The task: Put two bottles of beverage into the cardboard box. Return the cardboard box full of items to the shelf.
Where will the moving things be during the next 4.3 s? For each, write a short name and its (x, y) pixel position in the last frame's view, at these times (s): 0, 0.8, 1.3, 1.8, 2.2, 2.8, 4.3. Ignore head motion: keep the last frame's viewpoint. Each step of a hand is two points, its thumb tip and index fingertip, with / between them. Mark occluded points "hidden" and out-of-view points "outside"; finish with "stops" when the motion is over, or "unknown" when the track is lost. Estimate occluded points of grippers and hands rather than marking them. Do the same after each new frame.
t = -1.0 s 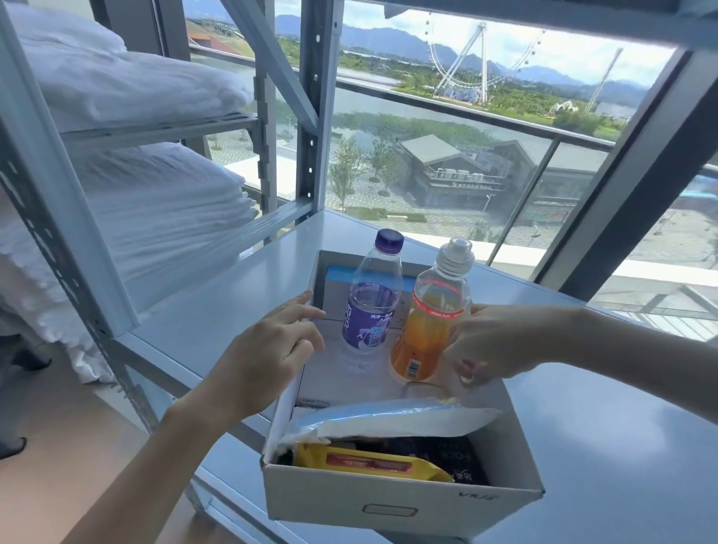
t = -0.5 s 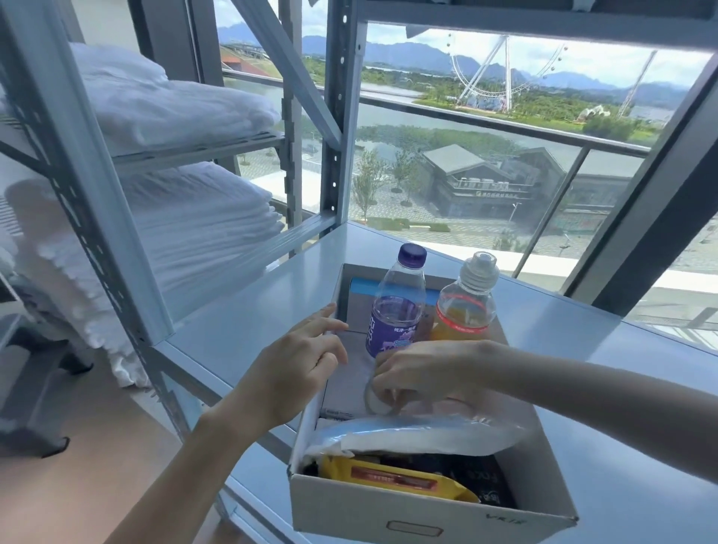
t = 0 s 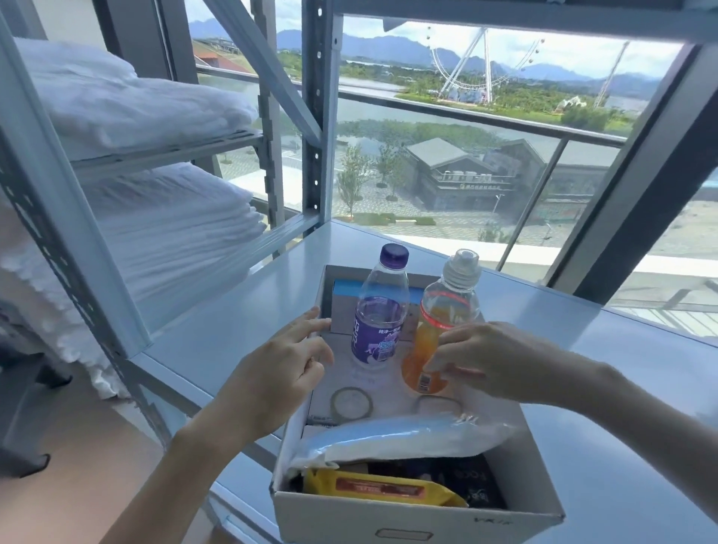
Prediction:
white cardboard box: (406, 424) (407, 425) (367, 501) outside hidden hidden hidden
small clear tape roll: (351, 404) (362, 416) (327, 496) outside hidden hidden hidden
left hand: (319, 354)/(335, 364) (297, 366)/(299, 344) (233, 468)/(220, 449) unknown
right hand: (444, 363)/(430, 363) (498, 379)/(496, 370) (464, 399)/(455, 374) outside unknown

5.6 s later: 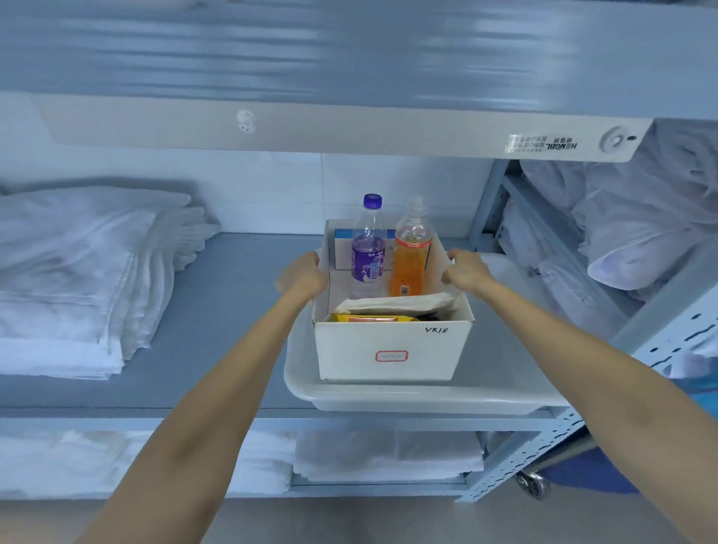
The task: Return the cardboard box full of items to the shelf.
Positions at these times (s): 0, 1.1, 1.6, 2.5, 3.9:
white cardboard box: (389, 308) (390, 330) (395, 333) (406, 334) (372, 327)
left hand: (315, 278)/(318, 268) (333, 320)/(331, 311) (349, 341)/(339, 331) (348, 346)/(349, 326) (324, 336)/(325, 329)
right hand: (446, 278)/(442, 265) (441, 324)/(441, 306) (455, 349)/(446, 334) (467, 349)/(461, 336) (426, 352)/(427, 332)

